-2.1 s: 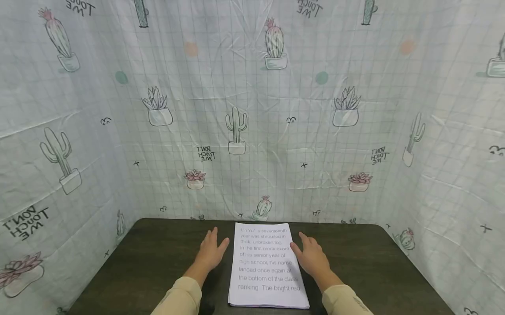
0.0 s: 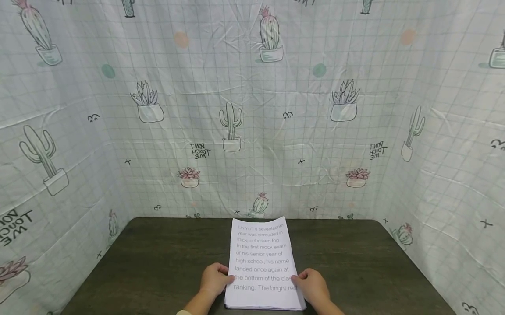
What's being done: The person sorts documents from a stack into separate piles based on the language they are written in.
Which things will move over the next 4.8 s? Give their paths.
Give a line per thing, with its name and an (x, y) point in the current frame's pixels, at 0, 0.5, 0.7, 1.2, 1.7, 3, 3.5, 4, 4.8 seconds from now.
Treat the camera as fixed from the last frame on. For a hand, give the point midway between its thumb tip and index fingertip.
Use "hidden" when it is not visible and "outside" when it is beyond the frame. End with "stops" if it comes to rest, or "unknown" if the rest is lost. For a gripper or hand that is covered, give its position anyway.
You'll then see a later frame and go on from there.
sheet with English text: (261, 259) (259, 255) (258, 253) (257, 247) (268, 241) (326, 239) (331, 250) (332, 257) (334, 260)
left hand: (241, 273) (238, 268) (238, 266) (234, 262) (246, 257) (304, 251) (313, 261) (320, 274) (321, 274)
right hand: (303, 278) (302, 273) (300, 271) (299, 266) (315, 258) (376, 260) (383, 268) (386, 275) (391, 274)

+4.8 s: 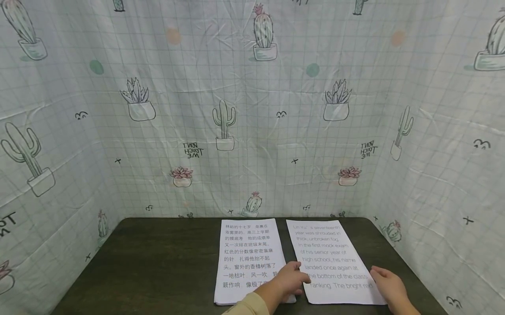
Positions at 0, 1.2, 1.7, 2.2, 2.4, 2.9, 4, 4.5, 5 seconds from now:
left hand: (314, 270) (238, 238) (216, 242) (218, 251) (220, 256) (224, 266) (230, 273) (228, 269) (230, 269)
right hand: (381, 269) (325, 241) (307, 245) (300, 251) (299, 256) (296, 266) (293, 276) stops

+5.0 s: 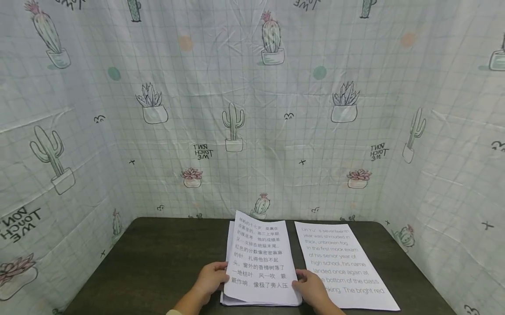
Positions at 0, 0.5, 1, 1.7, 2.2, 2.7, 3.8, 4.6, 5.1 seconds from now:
sheet with Chinese text: (260, 255) (260, 246) (250, 238) (224, 235) (207, 236) (193, 237) (186, 253) stops
left hand: (238, 270) (238, 262) (225, 257) (198, 256) (180, 256) (163, 258) (154, 270) (151, 268) (152, 262)
right hand: (303, 278) (306, 267) (295, 257) (269, 255) (251, 254) (234, 255) (222, 269) (220, 271) (222, 265)

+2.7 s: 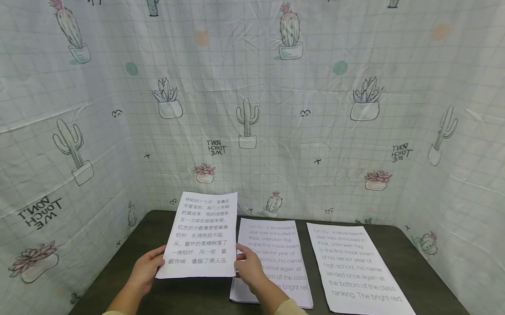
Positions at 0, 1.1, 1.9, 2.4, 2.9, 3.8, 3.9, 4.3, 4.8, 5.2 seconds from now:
sheet with Chinese text: (204, 233) (198, 247) stops
left hand: (175, 251) (166, 263) (163, 260) (164, 255) (179, 249) (225, 250) (230, 252) (240, 254) (244, 255) (242, 258)
right hand: (245, 253) (233, 266) (230, 268) (232, 262) (246, 255) (279, 253) (285, 254) (300, 255) (319, 259) (319, 266)

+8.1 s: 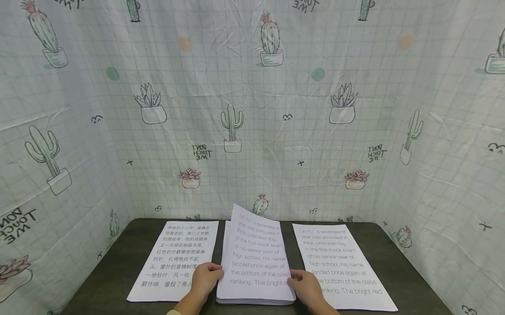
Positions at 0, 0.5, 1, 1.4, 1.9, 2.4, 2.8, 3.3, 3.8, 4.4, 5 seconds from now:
sheet with English text: (256, 256) (256, 250) (257, 244) (268, 240) (283, 239) (298, 239) (307, 239) (321, 242) (331, 243) (333, 249) (334, 257)
left hand: (232, 269) (233, 264) (233, 260) (244, 257) (257, 255) (271, 254) (281, 255) (295, 257) (307, 257) (312, 262) (314, 269)
right hand: (298, 276) (299, 274) (304, 266) (315, 262) (329, 260) (344, 261) (355, 261) (370, 265) (383, 265) (387, 270) (389, 277)

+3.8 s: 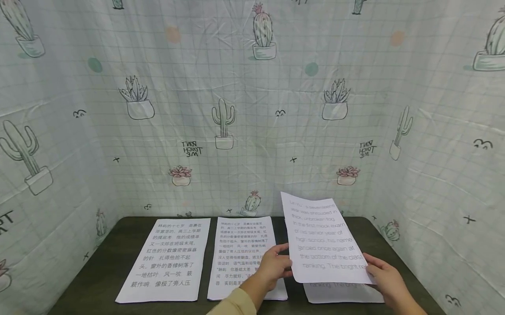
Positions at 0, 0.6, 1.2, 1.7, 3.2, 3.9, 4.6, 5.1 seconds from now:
sheet with English text: (323, 238) (325, 244) (326, 252) (325, 257) stops
left hand: (299, 253) (304, 257) (306, 265) (306, 270) (301, 262) (264, 248) (226, 245) (217, 254)
right hand: (372, 259) (376, 263) (378, 269) (378, 273) (373, 266) (346, 254) (318, 249) (301, 255)

